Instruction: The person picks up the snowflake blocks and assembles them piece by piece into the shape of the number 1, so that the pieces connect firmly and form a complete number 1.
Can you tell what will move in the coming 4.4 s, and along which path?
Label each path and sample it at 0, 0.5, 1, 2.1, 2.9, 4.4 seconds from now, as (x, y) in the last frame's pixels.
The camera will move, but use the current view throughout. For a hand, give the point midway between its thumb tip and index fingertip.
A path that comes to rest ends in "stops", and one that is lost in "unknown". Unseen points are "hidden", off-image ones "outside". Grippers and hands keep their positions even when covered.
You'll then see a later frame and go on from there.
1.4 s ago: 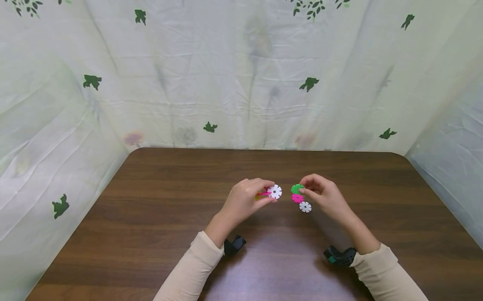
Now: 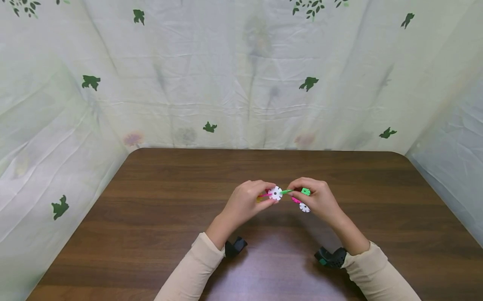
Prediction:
pink, yellow and white snowflake block chain: (266, 196) (266, 196) (266, 197) (263, 198) (256, 205) (256, 206)
green snowflake block: (287, 192) (284, 193) (285, 192) (281, 193) (272, 199) (272, 201)
white snowflake block: (305, 207) (305, 207) (305, 207) (305, 207) (305, 206) (288, 196)
right hand: (281, 193) (279, 195) (280, 194) (284, 190) (297, 204) (283, 197)

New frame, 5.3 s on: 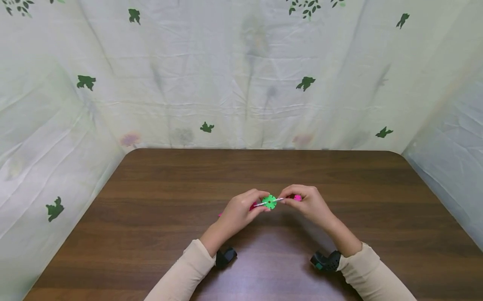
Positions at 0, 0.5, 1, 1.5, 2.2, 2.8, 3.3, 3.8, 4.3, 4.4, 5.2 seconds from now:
pink, yellow and white snowflake block chain: (253, 207) (252, 206) (254, 207) (222, 216) stops
green snowflake block: (269, 202) (269, 201) (268, 201) (264, 205) (260, 206) stops
white snowflake block: (281, 199) (278, 198) (277, 199) (273, 202) stops
pink snowflake block: (297, 198) (297, 198) (297, 198) (297, 198) (297, 198) (297, 198) (295, 197) (295, 198) (295, 196) (294, 195) (284, 200)
right hand: (273, 201) (273, 199) (271, 198) (269, 200) (275, 193) (287, 193) (288, 195) (288, 197) (288, 194) (287, 194) (278, 201)

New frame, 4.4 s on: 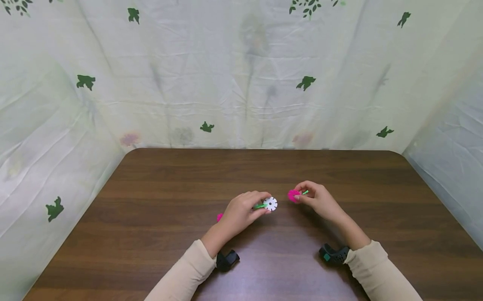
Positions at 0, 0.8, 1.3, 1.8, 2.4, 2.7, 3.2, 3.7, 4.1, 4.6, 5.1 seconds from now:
pink snowflake block: (294, 196) (284, 200) (282, 201) (281, 202) (279, 203) (279, 202) (276, 203) (273, 206) stops
right hand: (288, 194) (279, 201) (277, 202) (275, 203) (276, 203) (275, 202) (273, 202) (269, 204) (276, 194) (292, 184) (295, 187)

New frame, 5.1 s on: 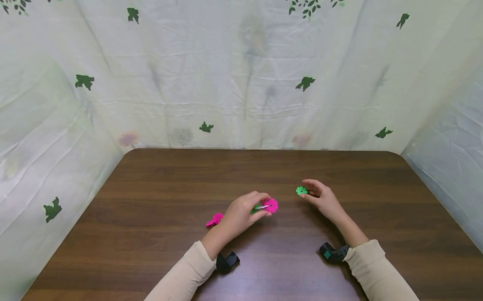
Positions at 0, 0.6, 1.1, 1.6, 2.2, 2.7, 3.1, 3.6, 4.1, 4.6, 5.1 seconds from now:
green snowflake block: (302, 191) (301, 194) (300, 196) (294, 194) (287, 200) (284, 204) (283, 205) stops
right hand: (294, 188) (293, 194) (292, 194) (288, 195) (282, 201) (279, 205) (277, 207) (276, 207) stops

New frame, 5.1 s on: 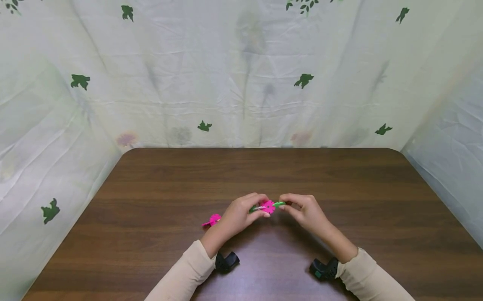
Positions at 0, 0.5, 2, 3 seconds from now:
pink, yellow and white snowflake block chain: (215, 220) (216, 219) (241, 218) (275, 231)
green snowflake block: (253, 210) (253, 209) (265, 205) (274, 199)
white snowflake block: (260, 208) (260, 208) (273, 199) (274, 189)
pink snowflake block: (269, 207) (268, 207) (280, 195) (273, 181)
green snowflake block: (278, 204) (278, 204) (289, 191) (275, 172)
left hand: (263, 209) (263, 209) (243, 209) (266, 206)
right hand: (272, 206) (271, 206) (276, 192) (268, 172)

